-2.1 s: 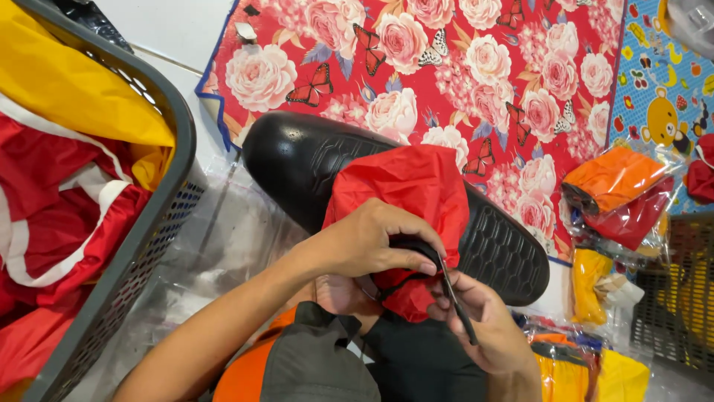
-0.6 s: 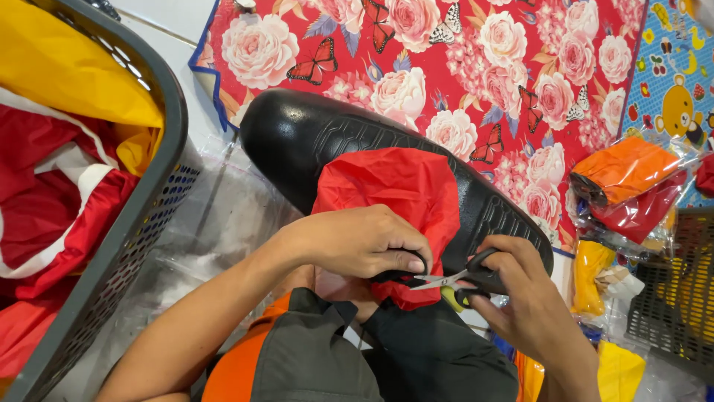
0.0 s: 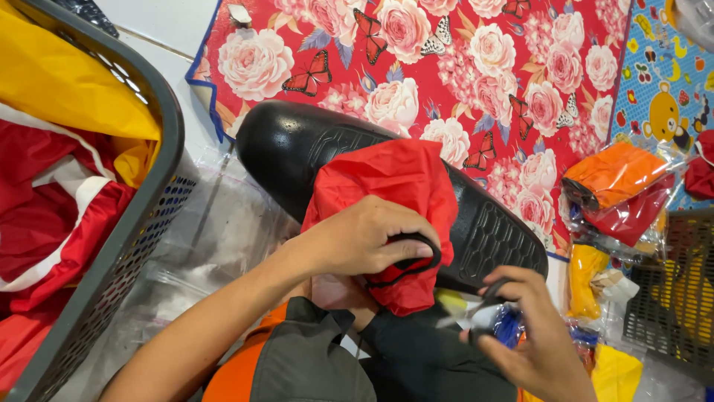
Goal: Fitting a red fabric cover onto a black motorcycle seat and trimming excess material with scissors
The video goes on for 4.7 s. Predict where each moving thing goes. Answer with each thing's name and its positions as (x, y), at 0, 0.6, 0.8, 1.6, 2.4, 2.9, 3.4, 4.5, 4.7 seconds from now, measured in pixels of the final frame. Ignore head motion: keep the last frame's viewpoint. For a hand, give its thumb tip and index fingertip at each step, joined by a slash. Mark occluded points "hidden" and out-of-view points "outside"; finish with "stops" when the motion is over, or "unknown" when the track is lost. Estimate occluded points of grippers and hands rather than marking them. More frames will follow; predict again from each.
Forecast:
red fabric seat cover with black trim: (388, 195) (388, 189) (389, 192) (385, 191) (385, 184) (381, 185) (383, 172) (424, 185) (420, 193)
black-handled scissors: (474, 316) (477, 289) (471, 289) (454, 288) (452, 284) (462, 287) (516, 326) (567, 288) (562, 286)
left hand: (421, 256)/(434, 248) (413, 260)/(440, 234) (406, 265)/(442, 230) (408, 262)/(430, 239) (414, 257)/(429, 247) (409, 247)/(416, 240) (424, 230)/(432, 219) (389, 182)/(403, 171) (386, 184)/(400, 176)
right hand: (469, 337)/(489, 297) (475, 315)/(497, 292) (479, 314)/(496, 287) (467, 318)/(476, 296) (454, 310)/(471, 298) (452, 306)/(470, 296) (481, 357)/(476, 283) (534, 258)/(597, 287) (532, 261)/(590, 288)

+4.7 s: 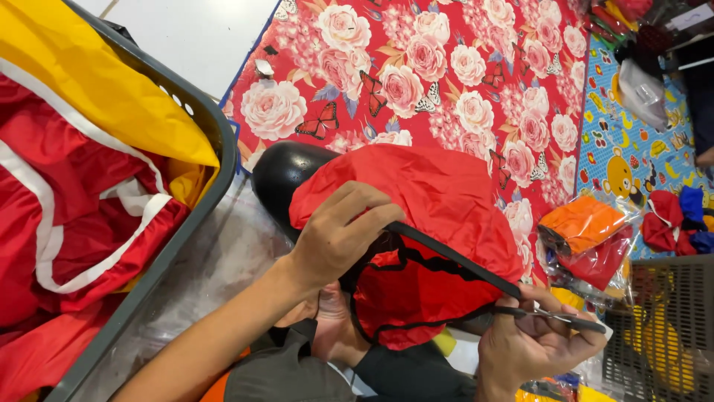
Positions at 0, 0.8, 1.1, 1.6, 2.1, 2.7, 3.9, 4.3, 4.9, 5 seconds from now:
red fabric seat cover with black trim: (415, 229) (418, 264) (423, 265) (433, 258) (435, 236) (421, 254) (489, 254) (464, 229) (441, 242) (439, 243)
black-handled scissors: (544, 315) (536, 276) (535, 270) (554, 266) (542, 307) (508, 351) (634, 338) (597, 221) (414, 277) (428, 274)
left hand: (388, 220)/(400, 213) (392, 227)/(384, 247) (393, 227)/(390, 244) (371, 249)/(393, 243) (370, 200)/(379, 189) (334, 164)/(342, 149) (356, 178)/(363, 156) (382, 213)/(380, 194) (392, 210)/(377, 182) (381, 213)/(371, 177)
right hand: (516, 292)/(569, 316) (512, 296)/(520, 263) (512, 286)/(519, 254) (528, 286)/(534, 256) (509, 309)/(550, 291) (479, 328)/(508, 335) (331, 252)/(326, 257) (576, 223)/(593, 206) (391, 287)/(416, 263) (406, 287)/(428, 264)

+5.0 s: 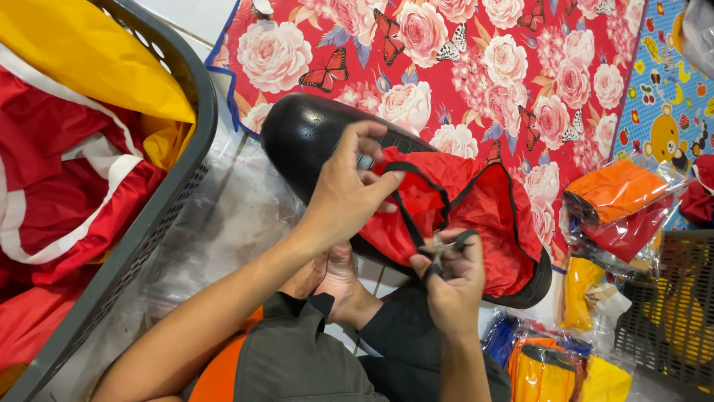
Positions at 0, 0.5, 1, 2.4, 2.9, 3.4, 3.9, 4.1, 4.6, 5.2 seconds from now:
red fabric seat cover with black trim: (460, 218) (449, 217) (449, 219) (452, 209) (447, 212) (447, 215) (440, 220) (437, 221) (441, 218) (444, 217)
black-handled scissors: (442, 250) (469, 247) (482, 244) (489, 247) (481, 240) (465, 246) (474, 248) (474, 251) (508, 249) (502, 270)
left hand: (395, 181)/(385, 137) (378, 206)/(410, 211) (394, 228)/(409, 209) (422, 233)/(431, 211) (418, 237)/(423, 220) (424, 226)/(420, 221) (411, 200)/(414, 207) (400, 192)/(405, 195) (342, 168)/(340, 155) (389, 199)/(403, 177)
right hand: (417, 262)/(443, 238) (444, 258)/(470, 232) (455, 255)/(478, 227) (465, 248)/(499, 240) (458, 251)/(480, 232) (445, 257)/(471, 237) (449, 255)/(473, 239) (449, 261)/(473, 244) (471, 260)/(495, 246) (468, 272)/(472, 250)

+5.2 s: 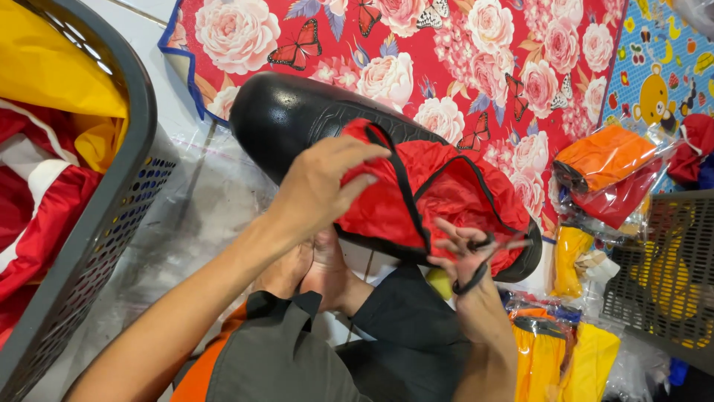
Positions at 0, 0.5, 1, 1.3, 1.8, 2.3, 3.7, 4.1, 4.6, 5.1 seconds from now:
red fabric seat cover with black trim: (430, 199) (422, 204) (416, 205) (415, 204) (415, 205) (417, 199) (427, 203) (424, 204) (430, 204) (424, 196)
black-handled scissors: (491, 252) (516, 314) (375, 305) (357, 313) (336, 300) stops
left hand: (371, 182)/(384, 157) (348, 173)/(361, 142) (351, 173)/(358, 151) (349, 171)/(356, 152) (352, 167)/(358, 146) (353, 151)/(351, 149) (374, 206)/(375, 205) (397, 227)/(390, 239) (397, 229)/(390, 240) (388, 196)/(384, 213)
right hand: (457, 255)/(461, 231) (497, 310)/(506, 300) (369, 322)/(392, 308) (358, 334)/(374, 321) (338, 319)/(351, 303) (352, 298)/(357, 297) (466, 238)/(475, 241) (499, 253)/(500, 259) (488, 256)/(490, 257) (464, 247)/(476, 250)

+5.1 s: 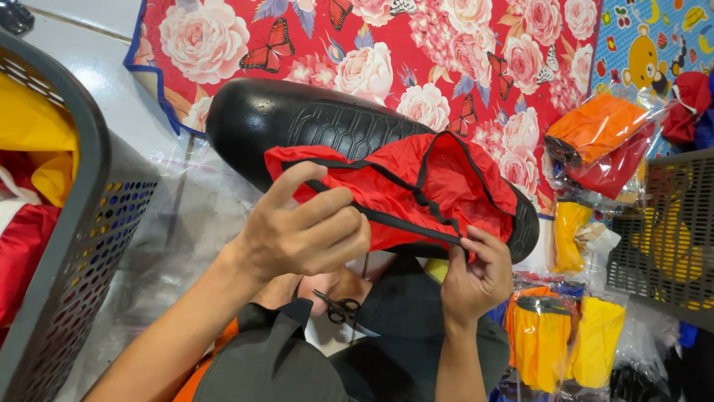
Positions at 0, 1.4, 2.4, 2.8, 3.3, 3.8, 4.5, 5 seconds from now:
red fabric seat cover with black trim: (404, 192) (375, 216) (351, 219) (344, 219) (344, 217) (362, 220) (365, 227) (368, 231)
left hand: (359, 200)/(357, 218) (386, 257)/(386, 243) (394, 251)/(386, 233) (393, 258)/(390, 238) (393, 253)/(395, 239) (396, 251)/(402, 239) (390, 234)/(389, 223) (389, 234)/(383, 224)
right hand: (454, 238)/(466, 240) (427, 279)/(435, 229) (433, 255)/(442, 237) (411, 251)/(412, 238) (415, 242)/(416, 238) (423, 239)/(420, 232) (356, 329)/(351, 305) (350, 310)/(350, 297)

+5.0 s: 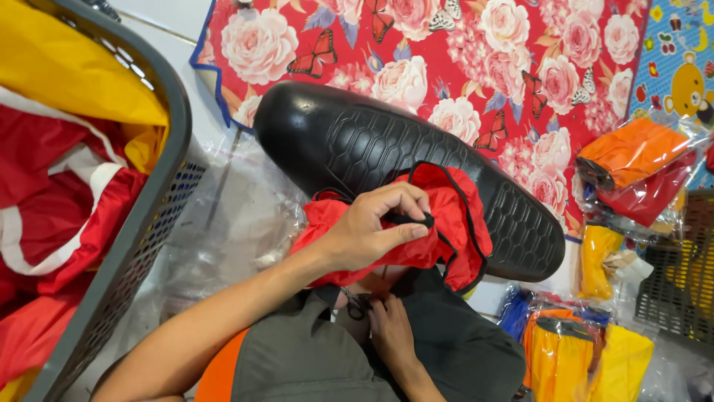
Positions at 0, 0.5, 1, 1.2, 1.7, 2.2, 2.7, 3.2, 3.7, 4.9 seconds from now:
red fabric seat cover with black trim: (402, 229) (397, 224) (385, 219) (382, 216) (383, 212) (385, 212) (377, 211) (385, 211) (382, 212) (364, 210)
black-handled scissors: (357, 304) (359, 305) (458, 301) (432, 280) (426, 263) (420, 259) (419, 262) (430, 260) (435, 263) (425, 251)
left hand: (421, 233)/(416, 224) (415, 226)/(410, 220) (410, 233)/(400, 226) (411, 238)/(409, 227) (410, 245)/(413, 235) (412, 248)/(416, 237) (408, 246)/(412, 237) (410, 247)/(414, 238) (411, 238)/(411, 228) (408, 245)/(399, 236)
right hand: (370, 312)/(371, 299) (366, 318)/(372, 301) (454, 335)/(454, 303) (434, 313)/(451, 291) (431, 302)/(446, 276) (428, 302)/(437, 279) (430, 299)/(441, 285) (434, 296)/(445, 284) (437, 299)/(454, 276) (445, 296)/(462, 264)

